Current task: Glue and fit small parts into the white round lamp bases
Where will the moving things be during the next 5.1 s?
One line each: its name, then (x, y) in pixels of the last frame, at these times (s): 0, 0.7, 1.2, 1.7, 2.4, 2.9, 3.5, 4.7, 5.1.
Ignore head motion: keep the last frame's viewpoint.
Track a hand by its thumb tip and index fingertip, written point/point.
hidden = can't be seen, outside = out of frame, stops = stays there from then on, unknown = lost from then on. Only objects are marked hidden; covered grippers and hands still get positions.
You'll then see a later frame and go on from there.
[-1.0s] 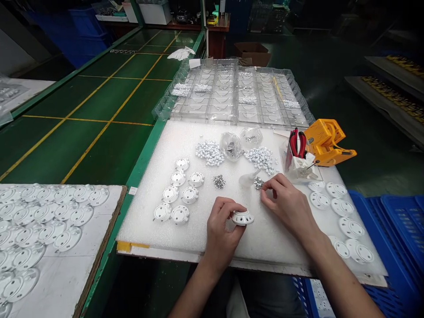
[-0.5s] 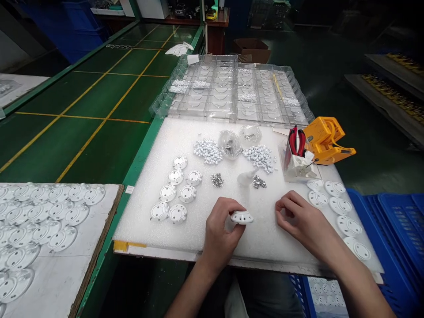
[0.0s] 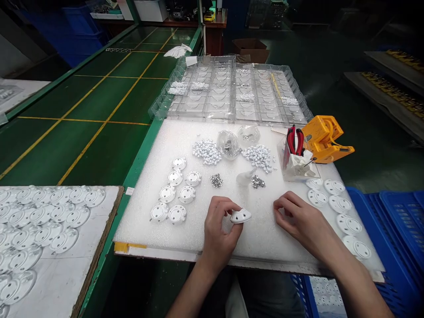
left hand: (238, 214)/(241, 215) (238, 215)/(240, 213) (243, 217)/(249, 216) (244, 216)/(251, 217) (241, 215)/(248, 216) (240, 215)/(248, 216) (241, 215)/(248, 215) (244, 217)/(248, 217) (246, 222)/(252, 223)
right hand: (277, 209)/(276, 212) (275, 208)/(273, 210) (255, 218)/(250, 221) (257, 219)/(250, 222) (272, 211)/(270, 212) (277, 210)/(277, 215) (278, 209)/(278, 213) (251, 217)/(251, 222) (254, 221)/(256, 227)

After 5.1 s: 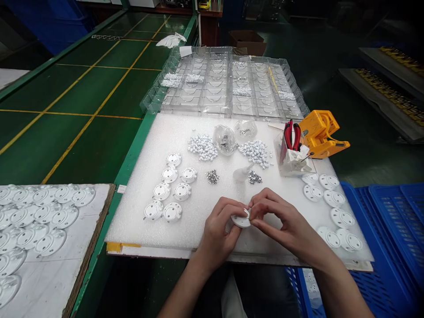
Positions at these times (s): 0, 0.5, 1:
white round lamp base: (240, 220) (240, 217) (249, 219)
left hand: (243, 218)/(249, 220) (243, 216)/(242, 216) (260, 232)/(257, 214)
right hand: (251, 217)/(253, 223) (252, 215)/(247, 214) (259, 211)/(255, 215)

